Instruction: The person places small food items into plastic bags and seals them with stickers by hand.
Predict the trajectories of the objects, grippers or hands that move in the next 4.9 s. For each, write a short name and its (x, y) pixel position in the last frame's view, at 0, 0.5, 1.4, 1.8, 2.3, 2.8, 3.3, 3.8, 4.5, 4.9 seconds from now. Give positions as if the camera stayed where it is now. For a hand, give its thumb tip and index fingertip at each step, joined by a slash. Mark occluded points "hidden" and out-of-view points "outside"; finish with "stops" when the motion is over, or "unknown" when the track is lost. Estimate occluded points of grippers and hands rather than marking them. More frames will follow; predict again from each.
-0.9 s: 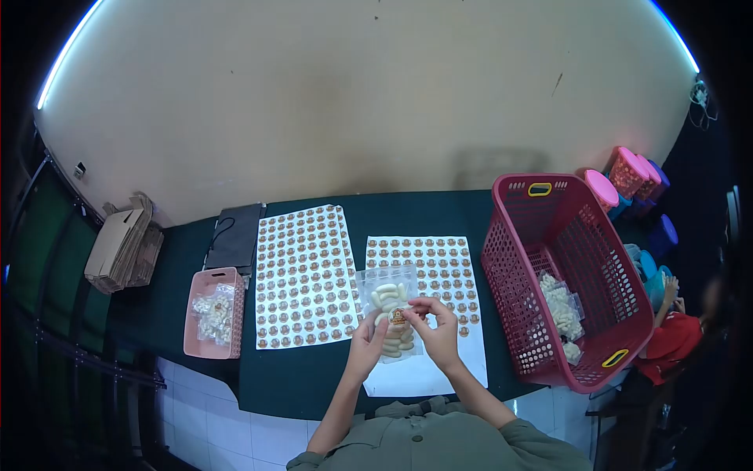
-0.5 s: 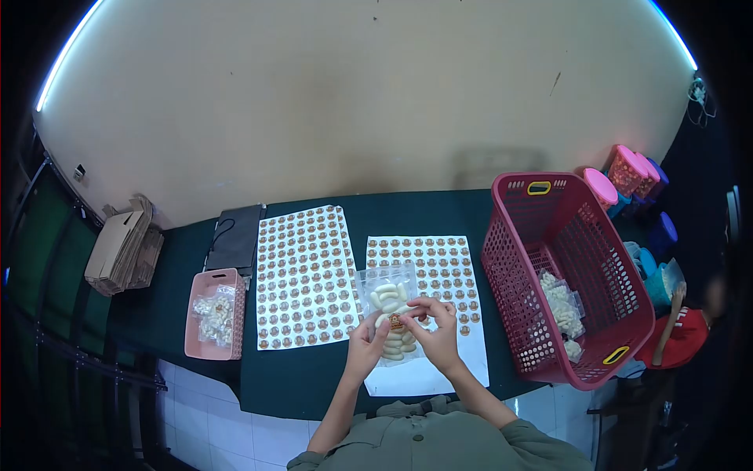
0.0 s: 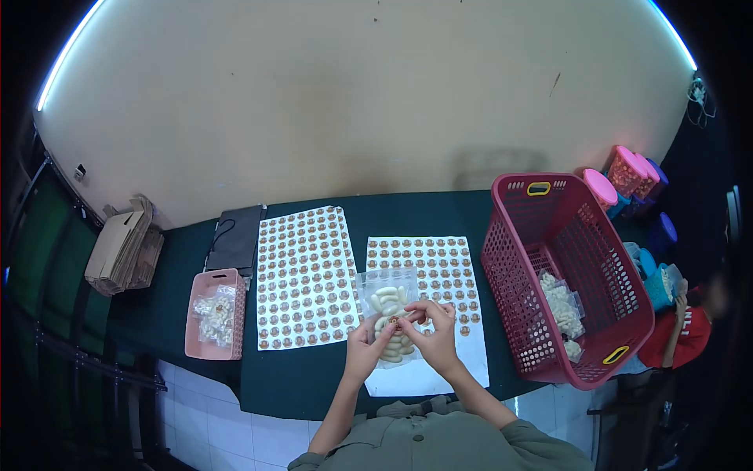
clear plastic bag of white food pieces: (391, 316) (390, 316) (390, 319) (396, 316) (394, 320) (394, 320) (390, 315) (393, 316) (394, 321) (382, 331)
round orange sticker: (394, 320) (393, 321) (396, 321) (398, 321) (398, 326) (397, 324) (392, 320) (394, 321) (394, 328) (382, 342)
left hand: (389, 328)/(385, 315) (389, 328)/(387, 315) (385, 319)/(389, 316) (394, 324)/(394, 315) (396, 334)/(395, 320) (393, 331)/(395, 320) (386, 328)/(388, 324) (388, 329)/(389, 326) (384, 329)/(386, 334) (347, 312)/(355, 312)
right hand: (402, 324)/(408, 312) (400, 323)/(407, 312) (393, 329)/(400, 313) (401, 327)/(405, 316) (405, 324)/(407, 320) (403, 321)/(405, 319) (396, 332)/(397, 324) (395, 330)/(394, 317) (399, 325)/(398, 321) (384, 338)/(390, 333)

